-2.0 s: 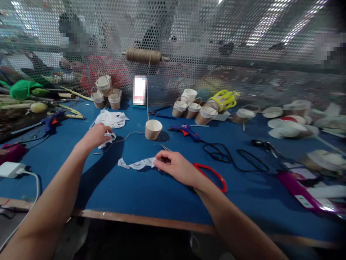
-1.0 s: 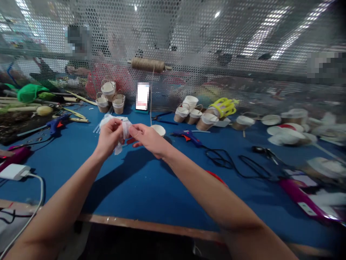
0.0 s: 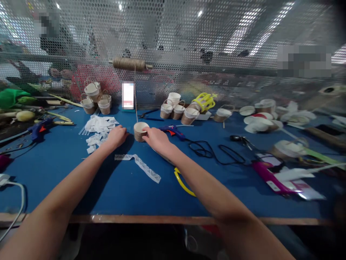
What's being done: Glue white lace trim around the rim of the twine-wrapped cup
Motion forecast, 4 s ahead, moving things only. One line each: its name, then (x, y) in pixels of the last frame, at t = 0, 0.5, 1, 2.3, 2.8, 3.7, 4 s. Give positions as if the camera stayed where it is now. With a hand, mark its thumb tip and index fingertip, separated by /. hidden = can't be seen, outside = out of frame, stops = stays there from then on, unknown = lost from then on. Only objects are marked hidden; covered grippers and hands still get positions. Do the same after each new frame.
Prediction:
twine-wrapped paper cup: (141, 131) (137, 135) (138, 136) (139, 134) (140, 140) (136, 143) (135, 142)
blue hot glue gun: (174, 131) (174, 131) (174, 131) (174, 131) (174, 131) (179, 125) (175, 141)
loose strand of twine: (130, 134) (118, 129) stops
left hand: (127, 134)/(125, 134) (133, 143)/(130, 137) (119, 156)/(115, 156) (140, 145)/(136, 132) (145, 147)/(141, 137) (137, 138)/(135, 136) (135, 136)/(133, 139)
right hand: (144, 137)/(142, 131) (141, 140)/(141, 133) (156, 175)/(158, 177) (140, 142)/(140, 141) (146, 143)/(145, 145) (174, 135)/(174, 134) (168, 149)/(163, 151)

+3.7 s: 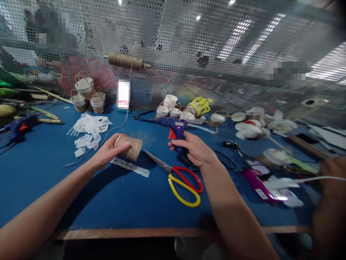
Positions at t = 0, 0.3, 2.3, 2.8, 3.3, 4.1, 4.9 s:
blue hot glue gun: (175, 130) (170, 147) hidden (173, 151) stops
right hand: (169, 140)/(169, 138) (162, 156)/(157, 158) unknown

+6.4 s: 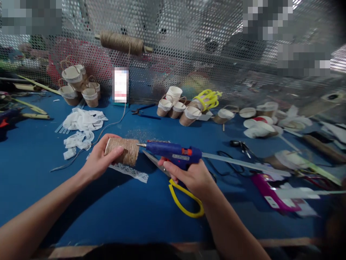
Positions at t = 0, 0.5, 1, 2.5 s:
right hand: (163, 163)/(162, 163) (163, 163)/(171, 174) (164, 161)/(177, 178) (162, 167)/(168, 177)

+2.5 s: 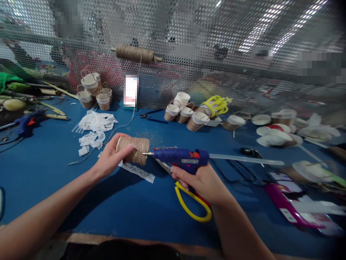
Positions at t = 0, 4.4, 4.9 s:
twine-wrapped paper cup: (134, 150) (131, 141) (131, 141)
white lace strip: (133, 169) (125, 163) (126, 162)
blue hot glue gun: (183, 157) (163, 151) (163, 151)
left hand: (133, 144)/(130, 142) (142, 171)/(140, 166) (141, 169)/(137, 169)

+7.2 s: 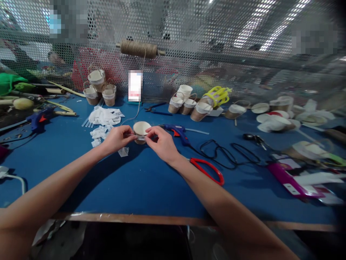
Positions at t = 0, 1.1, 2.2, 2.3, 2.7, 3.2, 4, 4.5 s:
twine-wrapped paper cup: (141, 132) (142, 132) (151, 170) (150, 170) (151, 173) (150, 179) stops
white lace strip: (137, 138) (138, 137) (149, 158) (149, 158) (149, 160) (149, 164) (150, 164) (147, 167)
left hand: (136, 138)/(131, 138) (137, 134)/(131, 135) (144, 157)/(131, 158) (145, 157)/(131, 158) (145, 160)/(132, 159) (144, 164)/(136, 164) (148, 165)/(138, 165) (151, 169)/(140, 167)
right hand: (147, 138)/(149, 140) (147, 137)/(147, 135) (162, 160)/(160, 156) (162, 161)/(160, 156) (162, 162)/(160, 156) (165, 168)/(160, 160) (157, 165)/(154, 160) (153, 163)/(152, 162)

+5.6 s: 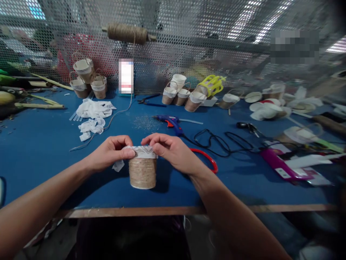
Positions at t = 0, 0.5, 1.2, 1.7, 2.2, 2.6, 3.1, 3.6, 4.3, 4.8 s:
twine-wrapped paper cup: (143, 169) (143, 170) (143, 169) (146, 172) (144, 177) (139, 178) (136, 148) (133, 151) (134, 150) (134, 147)
white lace strip: (139, 152) (140, 150) (136, 154) (139, 157) (138, 162) (136, 162) (143, 156) (141, 160) (140, 163) (136, 162)
blue hot glue gun: (171, 123) (171, 123) (171, 123) (171, 123) (171, 123) (171, 123) (171, 123) (171, 123) (169, 122) (182, 121)
left hand: (136, 153)/(128, 153) (131, 151)/(126, 153) (140, 161)/(138, 153) (138, 159)/(133, 159) (137, 163)/(132, 163) (134, 160)/(134, 157) (135, 156)/(136, 147) (143, 148)/(140, 141) (144, 159)/(140, 143) (141, 155)/(135, 138)
right hand: (152, 145)/(150, 151) (159, 144)/(147, 145) (147, 154)/(150, 158) (147, 156)/(151, 160) (142, 163)/(150, 166) (147, 169)/(151, 168) (145, 149)/(146, 150) (147, 149)/(144, 141) (166, 121)/(171, 122) (174, 128)/(177, 131)

